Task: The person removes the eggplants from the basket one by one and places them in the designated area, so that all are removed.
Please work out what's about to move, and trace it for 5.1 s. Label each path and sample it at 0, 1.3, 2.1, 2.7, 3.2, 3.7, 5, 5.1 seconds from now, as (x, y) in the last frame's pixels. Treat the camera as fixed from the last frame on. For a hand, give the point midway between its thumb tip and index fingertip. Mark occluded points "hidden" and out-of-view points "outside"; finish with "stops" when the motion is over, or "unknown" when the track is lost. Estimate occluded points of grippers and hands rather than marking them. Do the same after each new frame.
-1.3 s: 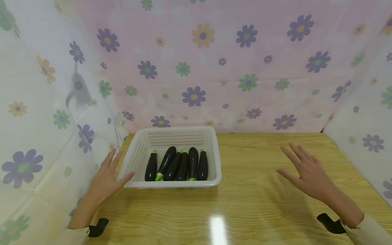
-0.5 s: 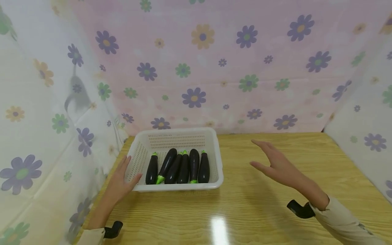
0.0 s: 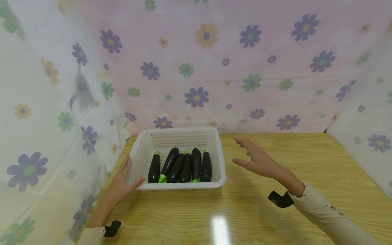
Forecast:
dark eggplant with green stem: (206, 167) (206, 167) (203, 169) (198, 168) (195, 159) (200, 151) (222, 146) (223, 146)
right hand: (238, 149) (202, 155) (201, 159) (198, 165) (198, 156) (202, 146) (224, 140) (225, 140)

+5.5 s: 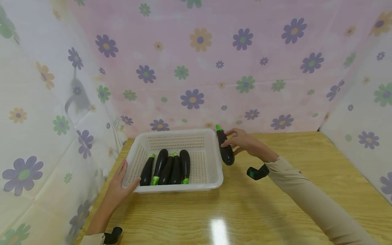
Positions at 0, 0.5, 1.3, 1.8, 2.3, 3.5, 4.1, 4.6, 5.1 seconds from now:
dark eggplant with green stem: (225, 146) (232, 150) (234, 153) (233, 155) (231, 156) (228, 158) stops
right hand: (227, 141) (233, 144) (235, 148) (235, 150) (234, 151) (231, 151) (232, 152) (232, 148) (231, 142)

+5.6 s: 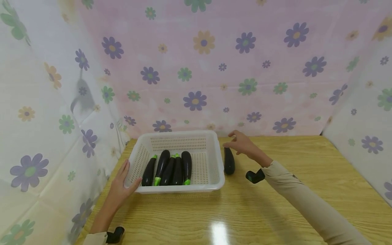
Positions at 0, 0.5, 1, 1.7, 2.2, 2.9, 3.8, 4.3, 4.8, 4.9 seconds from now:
dark eggplant with green stem: (187, 167) (187, 167) (187, 167) (187, 167) (187, 167) (187, 167) (187, 166) (187, 163) (190, 157) (190, 155)
right hand: (230, 141) (220, 140) (208, 142) (198, 149) (194, 152) (189, 159) (188, 162) (190, 154) (193, 149) (194, 147)

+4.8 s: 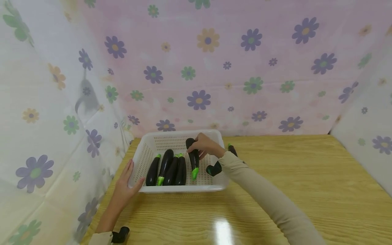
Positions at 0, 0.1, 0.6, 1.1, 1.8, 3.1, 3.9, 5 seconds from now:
dark eggplant with green stem: (194, 157) (194, 155) (199, 152) (202, 152) (209, 154) (231, 155) (243, 156) (247, 158)
right hand: (197, 149) (198, 147) (199, 143) (203, 141) (211, 138) (233, 144) (245, 145) (250, 148)

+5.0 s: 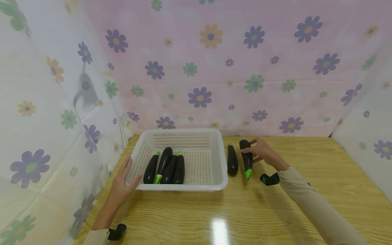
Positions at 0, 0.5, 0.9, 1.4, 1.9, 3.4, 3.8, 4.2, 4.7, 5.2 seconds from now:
right hand: (250, 147) (250, 148) (251, 150) (250, 150) (250, 148) (251, 145) (248, 141) (237, 137) (224, 136) (215, 138)

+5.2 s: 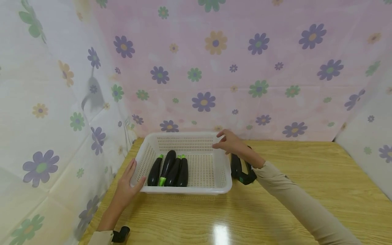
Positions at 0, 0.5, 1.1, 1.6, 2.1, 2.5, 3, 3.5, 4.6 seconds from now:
dark eggplant with green stem: (183, 171) (183, 171) (183, 171) (183, 171) (183, 171) (183, 171) (183, 172) (186, 168) (195, 160)
right hand: (218, 141) (209, 146) (199, 151) (193, 156) (189, 161) (186, 166) (184, 173) (185, 165) (195, 156)

